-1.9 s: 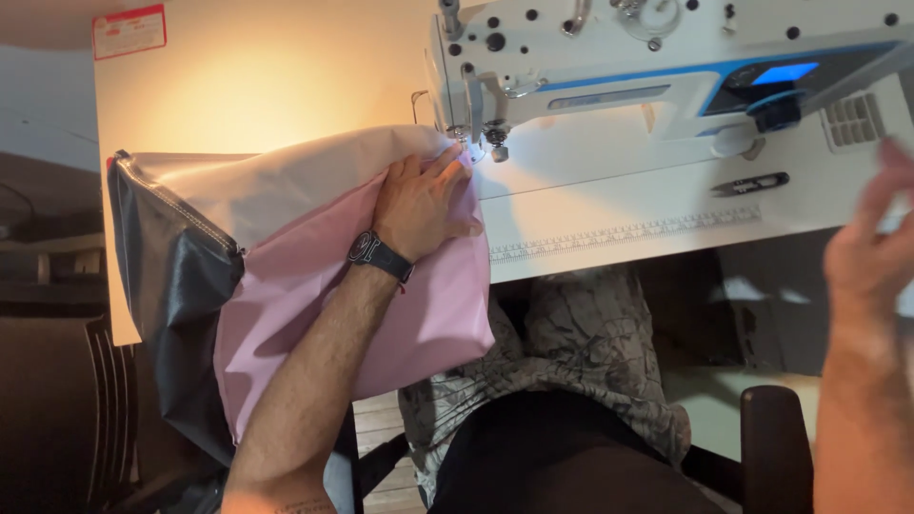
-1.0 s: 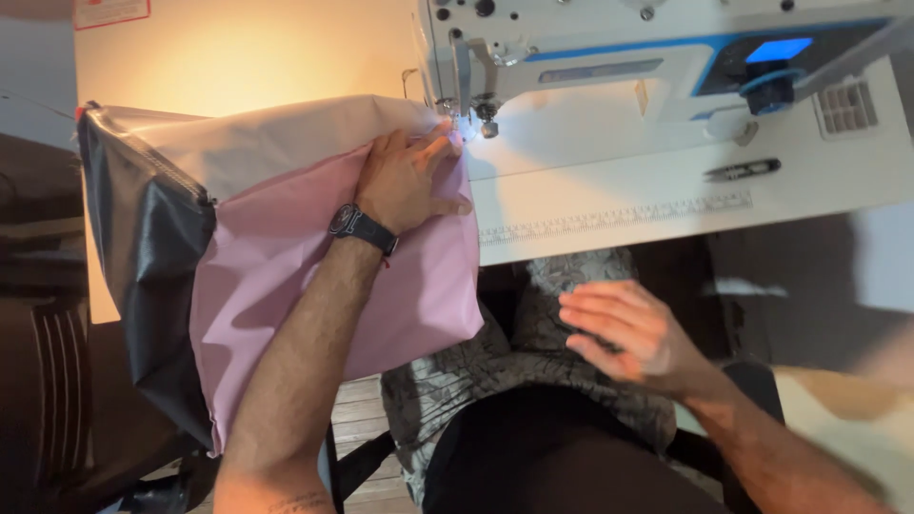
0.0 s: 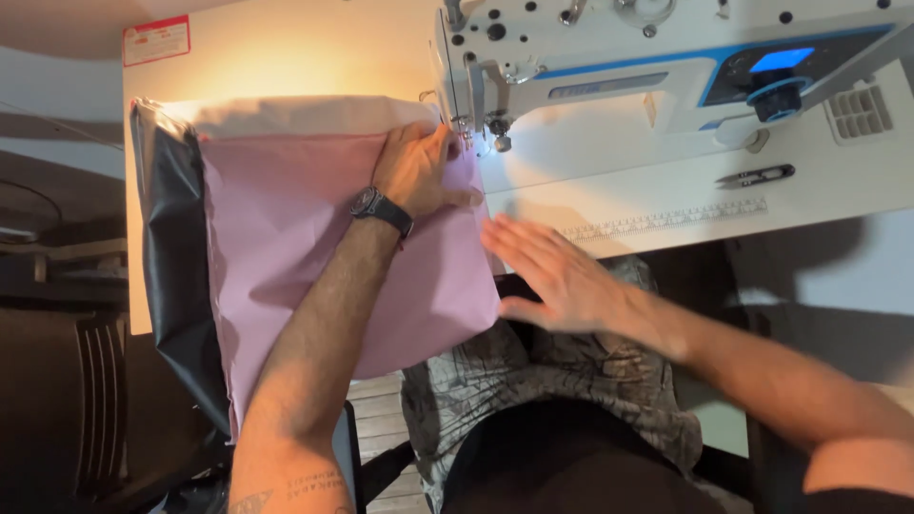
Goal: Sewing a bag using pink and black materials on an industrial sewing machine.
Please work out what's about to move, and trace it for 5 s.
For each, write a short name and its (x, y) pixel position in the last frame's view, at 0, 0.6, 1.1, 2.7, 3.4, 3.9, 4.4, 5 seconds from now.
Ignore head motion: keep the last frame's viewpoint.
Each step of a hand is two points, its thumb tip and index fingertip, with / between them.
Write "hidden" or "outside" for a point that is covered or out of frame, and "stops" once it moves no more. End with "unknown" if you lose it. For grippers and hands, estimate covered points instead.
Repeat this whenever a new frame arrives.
pink, white and black fabric bag: (300, 243) (302, 224) (297, 216) (374, 181) (330, 215) (315, 225) (309, 241) (338, 210)
left hand: (476, 210)/(453, 150) (472, 183)/(455, 116) (469, 182)/(448, 111) (111, 131)/(120, 109) (471, 305)/(442, 295) (453, 270)/(447, 276) (465, 295)/(449, 301) (303, 328)/(314, 311)
right hand: (499, 313)/(488, 238) (472, 298)/(477, 213) (471, 295)/(477, 210) (455, 270)/(440, 274) (457, 299)/(459, 300) (469, 236)/(458, 249) (463, 245)/(455, 251) (480, 244)/(465, 250)

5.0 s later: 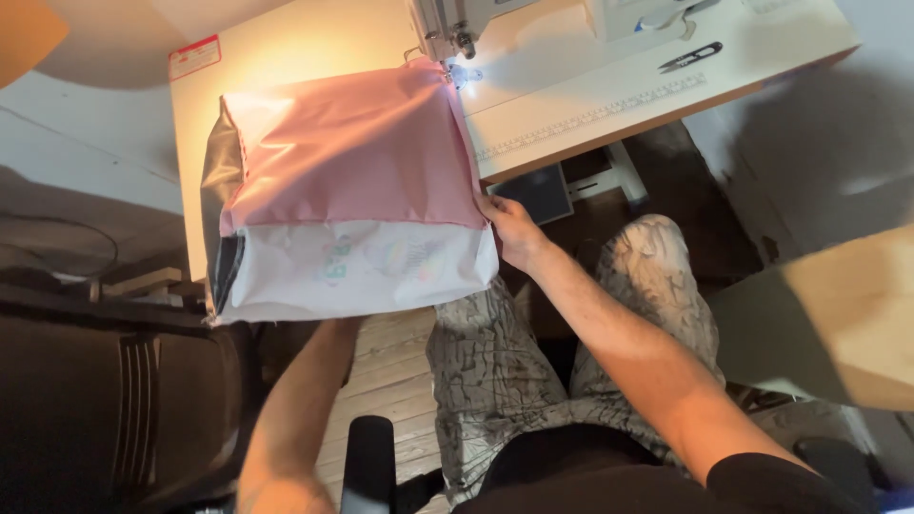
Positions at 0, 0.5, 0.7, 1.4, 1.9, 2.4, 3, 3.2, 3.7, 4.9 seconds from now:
pink, white and black fabric bag: (350, 186) (348, 200) (331, 181) (332, 198) (345, 203) (340, 209) (333, 202) (337, 210) (329, 211) (333, 218)
left hand: (330, 306)/(338, 290) (366, 281)/(371, 271) (390, 290)/(393, 281) (474, 283)/(473, 255) (456, 154)/(458, 123) (462, 145)/(460, 111) (464, 148)/(460, 122) (463, 171)/(459, 141) (463, 158)/(459, 155) (464, 170)/(433, 86)
right hand: (478, 194)/(467, 204) (481, 196)/(474, 206) (478, 202)/(477, 215) (470, 215)/(473, 224) (492, 216)/(485, 226) (486, 229)/(484, 247) (484, 222)/(484, 241) (491, 224)/(488, 243) (476, 226)/(473, 222) (485, 219)/(475, 211)

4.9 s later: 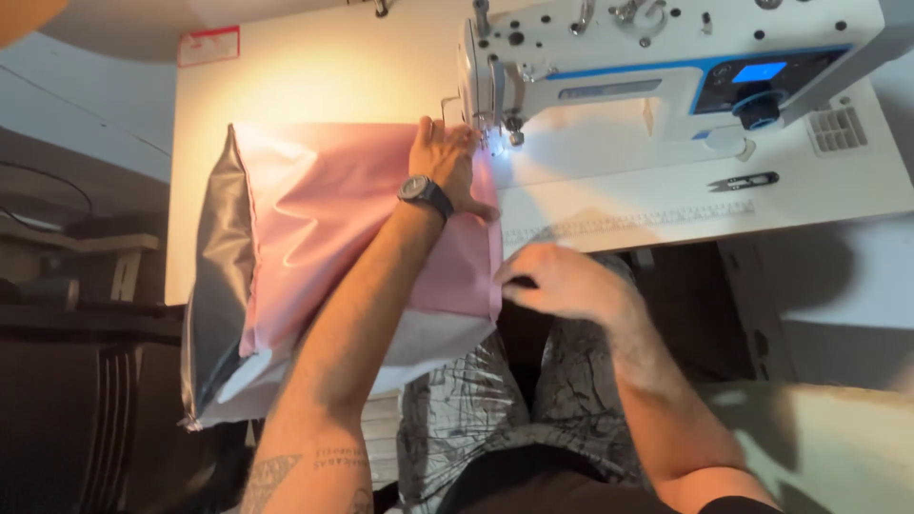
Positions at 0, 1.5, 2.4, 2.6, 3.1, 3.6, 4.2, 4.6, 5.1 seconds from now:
pink, white and black fabric bag: (340, 257) (327, 250) (328, 258) (323, 261) (324, 255) (362, 244) (374, 234) (383, 225) (384, 232)
left hand: (489, 224)/(468, 128) (491, 213)/(462, 123) (488, 209)/(453, 127) (488, 208)/(458, 122) (475, 212)/(444, 111) (469, 161)/(455, 112) (487, 212)/(465, 119) (499, 210)/(486, 129) (498, 183)/(493, 177)
right hand: (511, 294)/(501, 282) (509, 313)/(492, 233) (507, 302)/(498, 231) (507, 300)/(495, 230) (504, 315)/(487, 243) (503, 327)/(469, 269) (522, 321)/(492, 261) (525, 306)/(501, 254) (523, 315)/(498, 257)

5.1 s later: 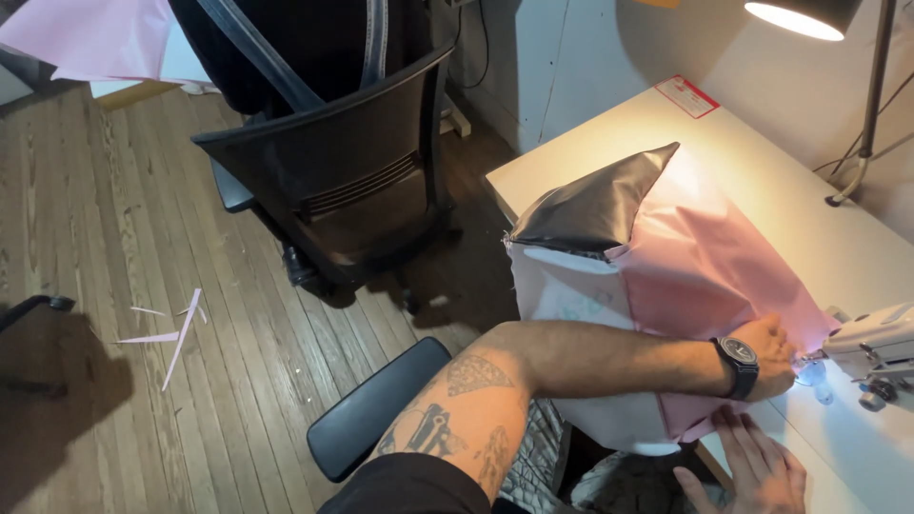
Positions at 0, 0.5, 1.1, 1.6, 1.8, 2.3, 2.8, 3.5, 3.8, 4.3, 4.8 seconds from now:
pink, white and black fabric bag: (657, 293) (666, 294) (656, 265) (678, 254) (684, 261) (688, 269) (690, 259) (662, 310) (702, 321) (723, 328) (660, 280)
left hand: (772, 376)/(768, 366) (792, 368)/(790, 362) (778, 396)/(832, 354) (818, 396)/(838, 346) (804, 404)/(874, 351) (807, 413)/(880, 352) (795, 405)/(865, 351) (686, 293)/(710, 252) (576, 252)/(588, 190) (565, 266)/(585, 185) (771, 427)/(846, 370)
right hand: (680, 463)/(725, 413) (681, 454)/(728, 413) (780, 465)/(783, 471) (787, 452)/(764, 437) (763, 450)/(741, 449) (791, 479)/(762, 459) (765, 460)/(777, 458) outside/(758, 492) (746, 499)/(756, 482) (756, 510)/(761, 502) (758, 512)/(774, 490)

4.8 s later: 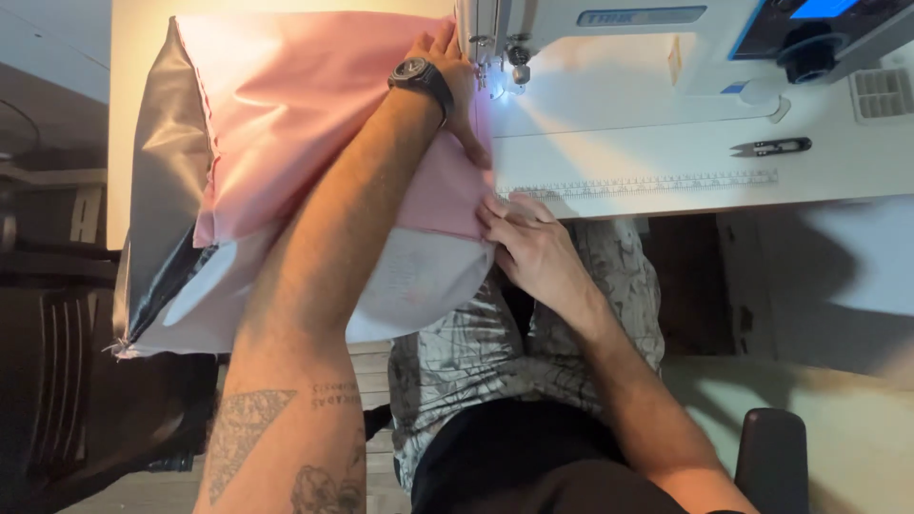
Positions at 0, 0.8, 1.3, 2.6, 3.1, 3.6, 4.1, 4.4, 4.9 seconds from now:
pink, white and black fabric bag: (300, 178) (298, 166) (302, 140) (335, 147) (335, 147) (335, 147) (349, 160) (353, 154) (347, 165)
left hand: (472, 176)/(469, 75) (467, 135)/(479, 29) (472, 125)/(479, 16) unknown
right hand: (504, 251)/(489, 231) (498, 224)/(488, 187) (493, 198)/(494, 166) (684, 227)/(695, 223) (681, 325)/(688, 308) (657, 287)/(668, 268) (544, 268)/(536, 272) (524, 255)/(516, 252) (504, 248)/(518, 253)

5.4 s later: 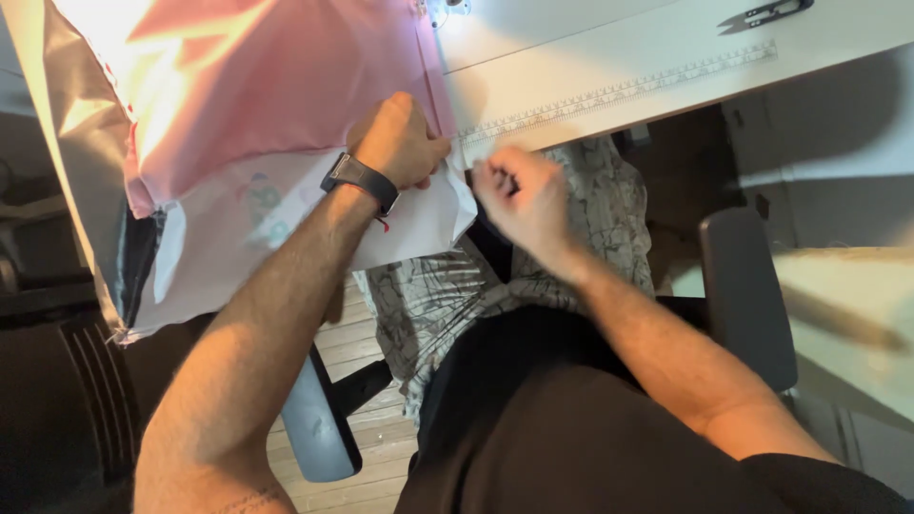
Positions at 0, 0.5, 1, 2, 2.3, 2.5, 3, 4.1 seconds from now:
pink, white and black fabric bag: (271, 128) (275, 127) (269, 115) (268, 104) (266, 99) (268, 93) (263, 80) (274, 86)
left hand: (446, 136)/(431, 161) (429, 118)/(421, 120) (456, 76)/outside (450, 94)/outside (450, 89)/outside (446, 81)/outside (440, 67)/outside (447, 100)/outside
right hand: (475, 164)/(483, 159) (473, 179)/(461, 137) (468, 190)/(464, 126) (472, 186)/(458, 123) (472, 184)/(458, 115) (472, 177)/(458, 108) (471, 157)/(454, 91) (469, 156)/(456, 100)

